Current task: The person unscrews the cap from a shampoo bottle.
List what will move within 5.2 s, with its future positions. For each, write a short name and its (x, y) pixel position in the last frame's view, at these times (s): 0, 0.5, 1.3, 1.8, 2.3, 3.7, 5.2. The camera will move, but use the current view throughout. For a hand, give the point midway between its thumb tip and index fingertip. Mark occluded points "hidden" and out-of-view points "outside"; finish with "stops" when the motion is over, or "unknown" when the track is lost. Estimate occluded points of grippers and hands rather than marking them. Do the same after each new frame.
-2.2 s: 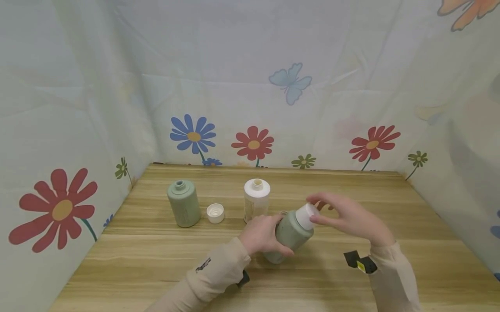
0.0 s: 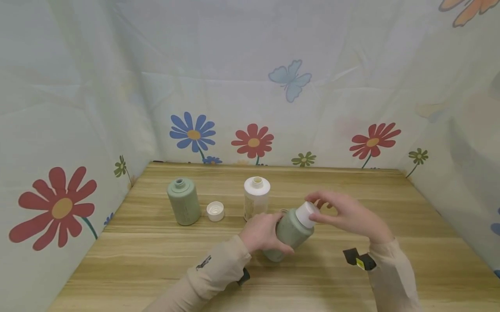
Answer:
green shampoo bottle: (290, 234) (290, 234) (290, 234) (290, 233) (290, 233) (290, 234) (317, 211)
white bottle cap: (308, 214) (309, 215) (309, 214) (309, 213) (308, 214) (334, 194) (344, 215)
left hand: (284, 234) (284, 233) (284, 233) (284, 233) (284, 234) (289, 232) (312, 206)
right hand: (301, 208) (301, 211) (301, 209) (299, 210) (298, 209) (327, 193) (334, 213)

